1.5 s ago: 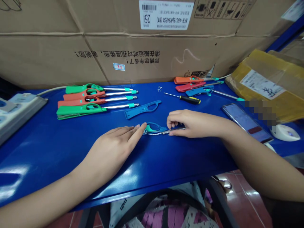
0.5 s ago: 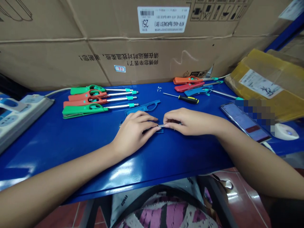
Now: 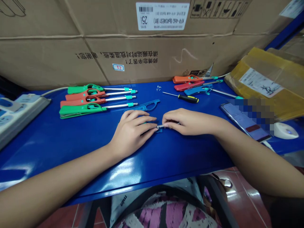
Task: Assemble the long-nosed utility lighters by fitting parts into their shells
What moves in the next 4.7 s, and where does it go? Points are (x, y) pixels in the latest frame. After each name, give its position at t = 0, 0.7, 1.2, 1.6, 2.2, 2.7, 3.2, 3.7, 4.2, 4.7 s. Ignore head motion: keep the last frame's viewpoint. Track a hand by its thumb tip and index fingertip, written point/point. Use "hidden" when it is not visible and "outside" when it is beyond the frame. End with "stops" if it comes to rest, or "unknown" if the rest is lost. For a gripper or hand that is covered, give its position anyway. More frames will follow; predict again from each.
blue lighter body with metal nozzle: (154, 128) (152, 129) (151, 129) (152, 129) (153, 129) (152, 130) (149, 131) stops
left hand: (156, 130)/(157, 127) (158, 130)/(158, 131) (159, 132)/(158, 127) (158, 130)/(159, 129) (158, 131)/(159, 130) (158, 131)/(159, 130) (157, 131)/(156, 131) (157, 131)/(157, 131) (157, 132)/(156, 131) (156, 135)/(159, 134)
right hand: (165, 126)/(167, 130) (165, 126)/(165, 129) (165, 124)/(165, 129) (165, 127)/(167, 132) (167, 127)/(168, 129) (166, 127)/(167, 130) (166, 129)/(165, 129) (165, 130)/(165, 129) (166, 131)/(165, 132) (165, 136)/(167, 137)

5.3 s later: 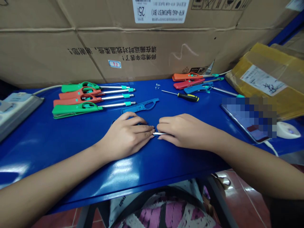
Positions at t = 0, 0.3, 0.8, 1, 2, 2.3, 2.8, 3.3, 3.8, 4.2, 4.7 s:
blue lighter body with metal nozzle: (152, 133) (153, 132) (148, 133) (149, 130) (148, 128) stops
left hand: (152, 136)/(157, 137) (153, 135)/(158, 133) (154, 136)/(158, 130) (150, 141)/(158, 126) (146, 134)/(148, 133) (146, 133)/(148, 132) (146, 132)/(147, 133) (147, 132)/(148, 133) (146, 132)/(148, 132) (146, 130)/(147, 132) (144, 135)/(147, 134)
right hand: (162, 137)/(164, 136) (159, 131)/(158, 133) (162, 132)/(162, 136) (167, 127)/(168, 132) (158, 130)/(158, 131) (157, 130)/(159, 131) (158, 130)/(158, 131) (155, 132)/(158, 130) (159, 129)/(157, 130) (161, 128)/(156, 128) (160, 127)/(156, 128)

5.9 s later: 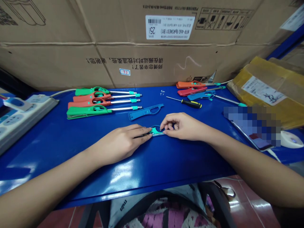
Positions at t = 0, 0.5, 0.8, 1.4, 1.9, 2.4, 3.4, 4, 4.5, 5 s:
blue lighter shell cover: (146, 111) (146, 111) (146, 111) (146, 114) (150, 117) (149, 119) (152, 132) stops
left hand: (144, 142)/(154, 137) (145, 142)/(154, 137) (146, 144)/(157, 138) (139, 120)/(139, 109) (140, 123)/(143, 116) (139, 120)/(141, 109) (148, 139)/(153, 129) (146, 139)/(152, 130) (146, 138)/(148, 132) (146, 139)/(149, 130)
right hand: (166, 132)/(161, 131) (166, 132)/(161, 133) (166, 119)/(163, 117) (162, 125)/(154, 121) (168, 116)/(162, 111) (166, 117)/(166, 117) (168, 137)/(161, 128) (166, 136)/(161, 129) (163, 136)/(158, 129) (162, 137)/(157, 128)

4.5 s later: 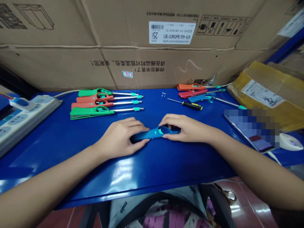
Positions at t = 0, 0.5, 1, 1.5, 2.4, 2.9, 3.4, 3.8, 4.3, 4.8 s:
blue lighter body with metal nozzle: (157, 135) (157, 135) (155, 134) (156, 125) (155, 128) (154, 134) (154, 125) (156, 124) (157, 129) (159, 129)
blue lighter shell cover: (153, 134) (154, 133) (153, 133) (154, 123) (152, 127) (152, 133) (152, 124) (153, 122) (154, 129) (156, 129)
left hand: (148, 139)/(150, 133) (148, 139)/(151, 131) (150, 138)/(153, 132) (145, 131)/(148, 125) (150, 137)/(154, 126) (151, 141)/(156, 134) (146, 133)/(150, 125) (146, 127)/(145, 125) (141, 118)/(148, 127) (151, 136)/(152, 122)
right hand: (165, 137)/(159, 130) (163, 138)/(159, 129) (161, 137)/(156, 130) (172, 124)/(171, 123) (167, 129)/(158, 123) (160, 139)/(153, 131) (166, 128)/(161, 120) (168, 128)/(174, 129) (164, 129)/(167, 129) (161, 135)/(162, 131)

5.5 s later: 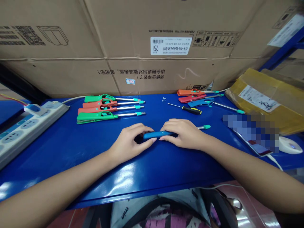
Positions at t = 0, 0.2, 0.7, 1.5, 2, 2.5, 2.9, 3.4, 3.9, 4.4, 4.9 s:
blue lighter body with metal nozzle: (160, 134) (157, 134) (162, 135) (162, 136) (168, 139) stops
blue lighter shell cover: (157, 134) (155, 133) (159, 135) (159, 136) (166, 140) stops
black and yellow screwdriver: (186, 108) (186, 108) (186, 109) (182, 108) (176, 110) (171, 117) (171, 115) (174, 119) (171, 121) (169, 122) (164, 117)
small silver screw: hidden hidden hidden (163, 100) (151, 102) (142, 119) (144, 124) (150, 136) (150, 138) (149, 138) (146, 138)
left hand: (154, 139)/(154, 135) (153, 135)/(151, 135) (151, 136)/(151, 131) (148, 142)/(153, 133) (156, 149)/(160, 137) (147, 125)/(146, 119) (146, 127)/(145, 128) (151, 138)/(151, 139) (151, 140)/(151, 141) (151, 139)/(151, 141) (154, 146)/(153, 134)
right hand: (160, 139)/(161, 137) (161, 131)/(159, 127) (185, 111)/(185, 108) (181, 110)/(179, 108) (176, 112)/(172, 111) (172, 116)/(170, 117) (173, 113)/(172, 107) (180, 110)/(181, 110) (178, 113)/(179, 112) (174, 115)/(177, 114) (167, 103)/(170, 104)

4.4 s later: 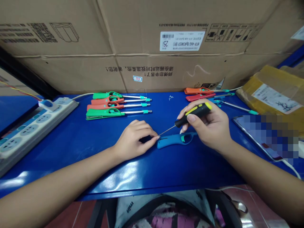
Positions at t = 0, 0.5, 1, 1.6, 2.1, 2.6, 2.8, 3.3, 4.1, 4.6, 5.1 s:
black and yellow screwdriver: (182, 121) (180, 115) (184, 128) (178, 132) (179, 132) (179, 132) (180, 132) (181, 132) (178, 132) stops
small silver screw: (158, 136) (157, 136) (165, 148) (165, 148) (165, 149) (164, 149) (164, 148) (163, 149) (164, 148) hidden hidden
left hand: (158, 137)/(158, 139) (162, 144)/(161, 133) (169, 157)/(169, 143) stops
right hand: (186, 114)/(188, 113) (182, 102)/(183, 103) (184, 122)/(185, 119) (174, 128)/(178, 123) (174, 128)/(178, 123) (175, 128)/(180, 123) (175, 128)/(180, 121) (178, 128)/(183, 121) (172, 132)/(176, 116) (178, 127)/(179, 110) (189, 129)/(175, 107)

